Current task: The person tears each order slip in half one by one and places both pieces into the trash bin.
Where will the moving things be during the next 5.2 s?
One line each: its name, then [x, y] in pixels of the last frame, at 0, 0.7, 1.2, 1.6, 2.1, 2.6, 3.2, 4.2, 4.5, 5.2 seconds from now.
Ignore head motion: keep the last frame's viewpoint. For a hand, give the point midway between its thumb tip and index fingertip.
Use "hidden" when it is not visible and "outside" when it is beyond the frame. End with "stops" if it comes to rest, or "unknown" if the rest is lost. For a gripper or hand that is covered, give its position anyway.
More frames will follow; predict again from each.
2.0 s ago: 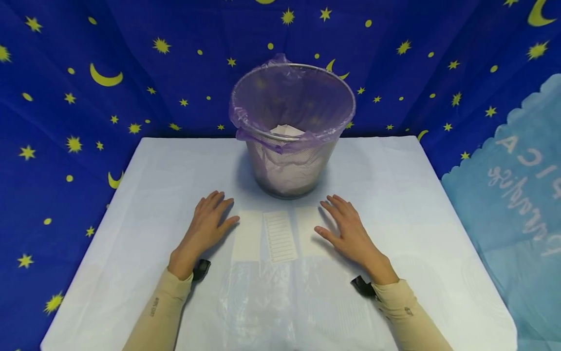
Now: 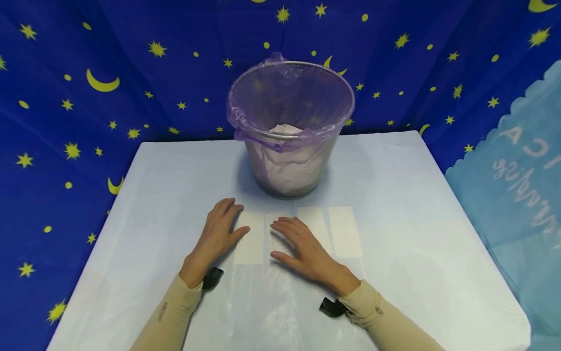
left hand: [242, 219] [243, 218] [243, 219] [243, 222] [241, 227] [241, 229] [241, 229] [239, 228] [240, 228] [250, 232]

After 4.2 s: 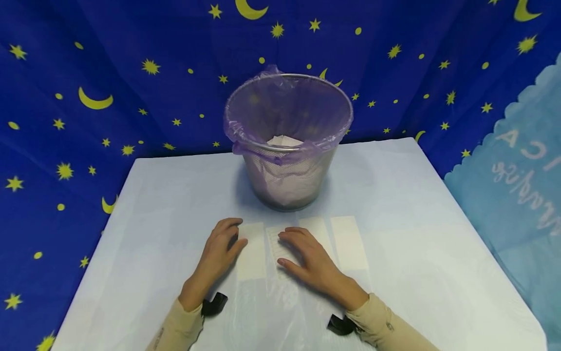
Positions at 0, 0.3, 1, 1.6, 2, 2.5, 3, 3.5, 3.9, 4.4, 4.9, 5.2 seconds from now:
plain white order slip: [252, 251] [250, 251] [260, 256] [275, 282] [275, 281] [277, 269] [278, 256] [280, 251] [281, 247] stops
left hand: [239, 243] [240, 243] [251, 246] [275, 265] [276, 265] [274, 260] [267, 252] [262, 247] [258, 243] stops
right hand: [277, 249] [277, 249] [277, 245] [278, 258] [281, 258] [289, 249] [293, 243] [299, 240] [301, 238] [300, 234] stops

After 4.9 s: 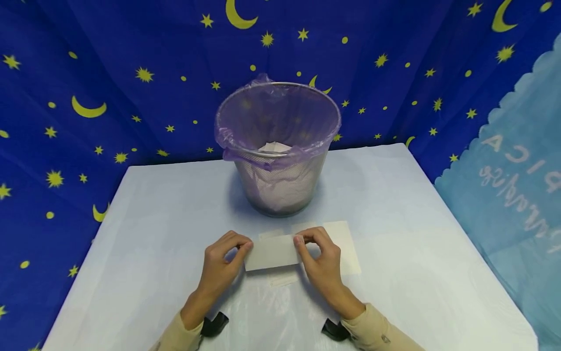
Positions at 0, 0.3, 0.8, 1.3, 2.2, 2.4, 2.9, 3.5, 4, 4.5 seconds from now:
plain white order slip: [275, 252] [276, 250] [278, 245] [280, 239] [283, 228] [284, 229] [287, 223] [288, 209] [285, 193] [288, 165]
left hand: [249, 246] [251, 247] [253, 239] [253, 231] [276, 215] [277, 214] [280, 207] [281, 193] [280, 173] [282, 144]
right hand: [294, 238] [294, 237] [291, 229] [287, 224] [289, 208] [288, 210] [289, 204] [288, 193] [287, 172] [290, 142]

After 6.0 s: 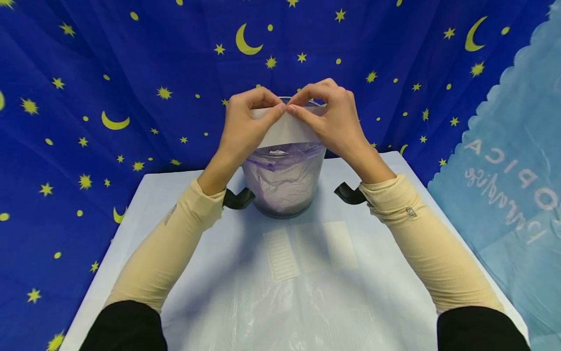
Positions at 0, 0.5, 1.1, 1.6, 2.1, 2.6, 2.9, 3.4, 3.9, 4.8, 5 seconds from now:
plain white order slip: [287, 127] [285, 121] [284, 114] [285, 105] [285, 102] [285, 107] [286, 108] [286, 109] [282, 108] hidden hidden
left hand: [283, 106] [281, 103] [279, 95] [280, 85] [280, 82] [278, 88] [277, 96] [271, 101] [268, 94] [242, 94] [229, 96]
right hand: [287, 105] [286, 101] [283, 96] [284, 86] [285, 82] [288, 88] [290, 87] [294, 73] [294, 77] [330, 89] [343, 93]

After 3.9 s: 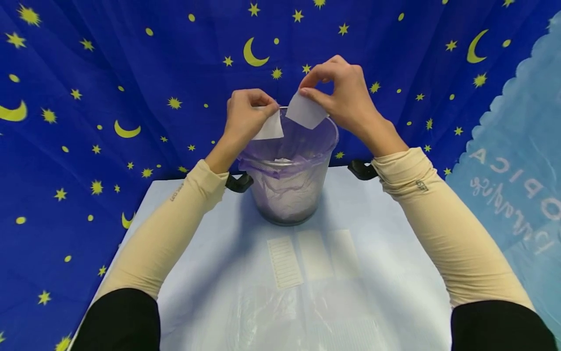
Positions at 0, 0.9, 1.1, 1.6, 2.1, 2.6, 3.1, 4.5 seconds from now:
left hand: [274, 104] [249, 104] [236, 106] [219, 117] [221, 138] [224, 154] [230, 168] [241, 192]
right hand: [299, 88] [333, 99] [346, 103] [357, 115] [359, 135] [353, 157] [354, 167] [343, 194]

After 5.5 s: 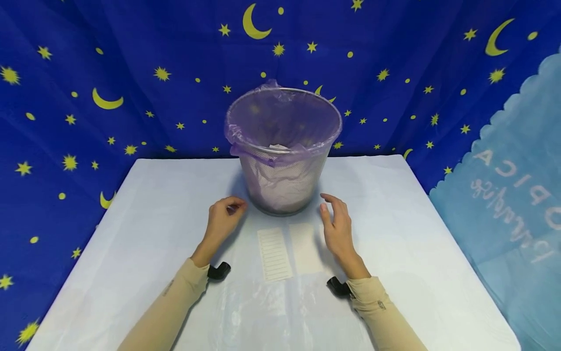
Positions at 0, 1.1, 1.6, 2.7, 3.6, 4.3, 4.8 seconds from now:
lined white order slip: [274, 253] [274, 253] [274, 253] [268, 245] [283, 239] [281, 249] [284, 246]
left hand: [243, 206] [266, 227] [267, 235] [262, 226] [267, 221] [274, 231] [278, 238]
right hand: [320, 201] [296, 216] [295, 217] [289, 225] [290, 228] [283, 236] [287, 233]

